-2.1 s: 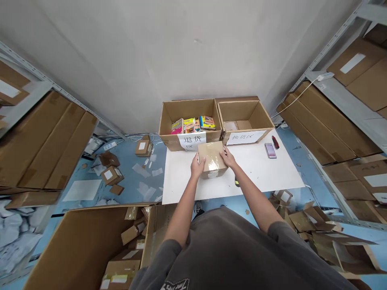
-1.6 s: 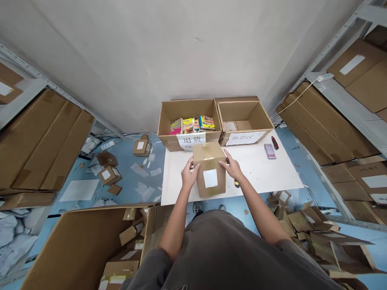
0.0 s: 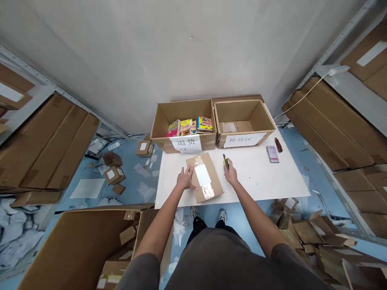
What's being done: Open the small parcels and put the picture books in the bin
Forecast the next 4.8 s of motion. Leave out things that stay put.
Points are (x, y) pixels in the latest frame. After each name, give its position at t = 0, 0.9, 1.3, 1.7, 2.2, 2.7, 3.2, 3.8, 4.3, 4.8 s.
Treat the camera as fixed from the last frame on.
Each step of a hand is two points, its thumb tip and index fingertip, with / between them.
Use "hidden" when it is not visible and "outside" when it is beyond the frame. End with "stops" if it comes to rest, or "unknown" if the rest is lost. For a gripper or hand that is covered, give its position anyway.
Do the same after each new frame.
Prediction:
small taped cardboard parcel: (204, 177) (202, 179) (203, 177) (204, 177) (204, 177) (194, 182) stops
yellow and black utility knife: (226, 163) (152, 174) (177, 197) (198, 208) (212, 205) (228, 202) (237, 221) (224, 243) (208, 224) (207, 207)
left hand: (197, 191)/(193, 166) (200, 188)/(197, 168) (200, 188)/(196, 167) (198, 187)/(195, 167) (199, 197)/(211, 187) (202, 203)/(208, 186) (207, 204)/(208, 185) (207, 202)/(208, 184) (204, 185)/(203, 169) (203, 187)/(203, 174)
right hand: (225, 167)/(227, 159) (201, 172)/(200, 163) (212, 198)/(209, 191) (223, 207)/(217, 195) unknown

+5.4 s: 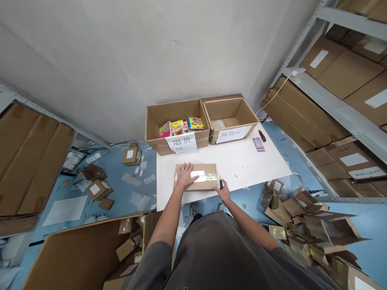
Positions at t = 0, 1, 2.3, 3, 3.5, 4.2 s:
small taped cardboard parcel: (196, 177) (204, 179) (195, 177) stops
left hand: (199, 176)/(194, 165) (200, 197)/(209, 187) (211, 192)/(206, 173) stops
right hand: (214, 185)/(222, 179) (218, 185)/(224, 180) (220, 181)/(223, 184) stops

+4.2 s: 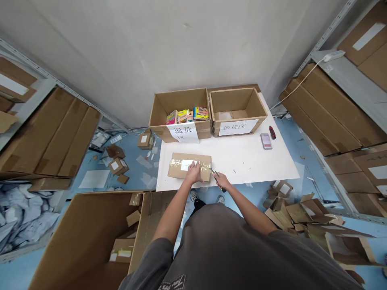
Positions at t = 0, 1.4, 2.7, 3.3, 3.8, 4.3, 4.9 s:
small taped cardboard parcel: (190, 168) (189, 167) (199, 168) (195, 164) (199, 162) (198, 157) (203, 159)
yellow and black utility knife: (218, 179) (215, 173) (220, 171) (200, 172) (214, 172) (209, 167) (207, 151)
left hand: (203, 184)/(201, 165) (200, 166)/(197, 156) (198, 174)/(186, 163) (188, 170)/(188, 170) (192, 173)/(195, 171) (190, 169)/(188, 166) (198, 169)/(195, 150)
right hand: (213, 174)/(216, 179) (212, 174)/(213, 170) (214, 166)/(215, 167) (195, 170)/(195, 165) (211, 168)/(211, 164) (203, 163)/(203, 160) (202, 152)/(204, 147)

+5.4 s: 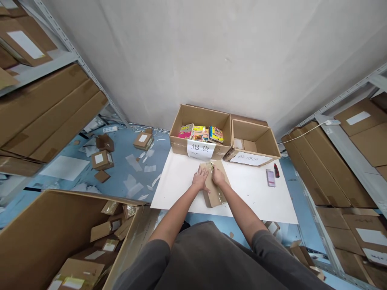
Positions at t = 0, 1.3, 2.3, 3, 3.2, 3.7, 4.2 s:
yellow and black utility knife: (214, 169) (228, 203) (233, 189) (230, 204) (230, 204) (231, 209) (233, 203)
left hand: (211, 194)/(209, 171) (211, 192)/(209, 171) (215, 204)/(221, 189) (215, 204)/(218, 188) (215, 204)/(219, 188) (217, 202)/(219, 186) (216, 187)/(217, 172)
right hand: (214, 173)/(214, 165) (225, 209)/(224, 201) (225, 189)/(234, 182) (228, 199)/(228, 202) (227, 200)/(227, 203) (228, 204)/(229, 207) (232, 203)/(229, 200)

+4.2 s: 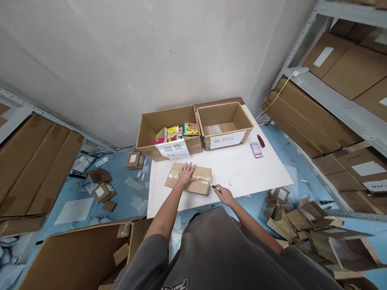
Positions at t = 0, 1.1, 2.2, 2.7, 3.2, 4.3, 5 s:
small taped cardboard parcel: (189, 178) (194, 183) (193, 183) (193, 184) (193, 183) (204, 183) (191, 183)
yellow and black utility knife: (217, 189) (222, 178) (219, 185) (234, 174) (220, 183) (223, 190) (217, 173)
left hand: (199, 180)/(196, 166) (202, 180)/(197, 171) (201, 179)/(196, 170) (201, 179)/(196, 171) (202, 179)/(197, 170) (198, 202)/(209, 194) (204, 198)/(202, 178)
right hand: (215, 189)/(214, 188) (226, 181)/(226, 177) (219, 188)/(219, 184) (232, 177)/(233, 175) (214, 185)/(220, 183) (214, 191)/(221, 189) (213, 171)/(213, 174)

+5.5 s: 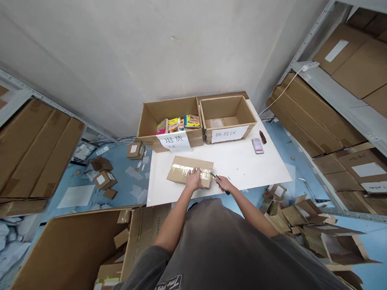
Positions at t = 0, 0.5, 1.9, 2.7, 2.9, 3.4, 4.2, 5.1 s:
yellow and black utility knife: (220, 182) (217, 188) (216, 187) (215, 191) (216, 191) (216, 188) (217, 186) (227, 176)
left hand: (204, 189)/(202, 169) (203, 189)/(202, 171) (202, 190)/(201, 171) (202, 191)/(201, 171) (202, 190)/(202, 172) (201, 190)/(201, 173) (201, 176)/(199, 160) (202, 171)/(198, 162)
right hand: (213, 179)/(218, 183) (212, 181)/(214, 186) (212, 180)/(214, 185) (212, 185)/(212, 190) (213, 184)/(214, 189) (212, 183)/(214, 189) (215, 182)/(215, 187) (224, 178)/(226, 176)

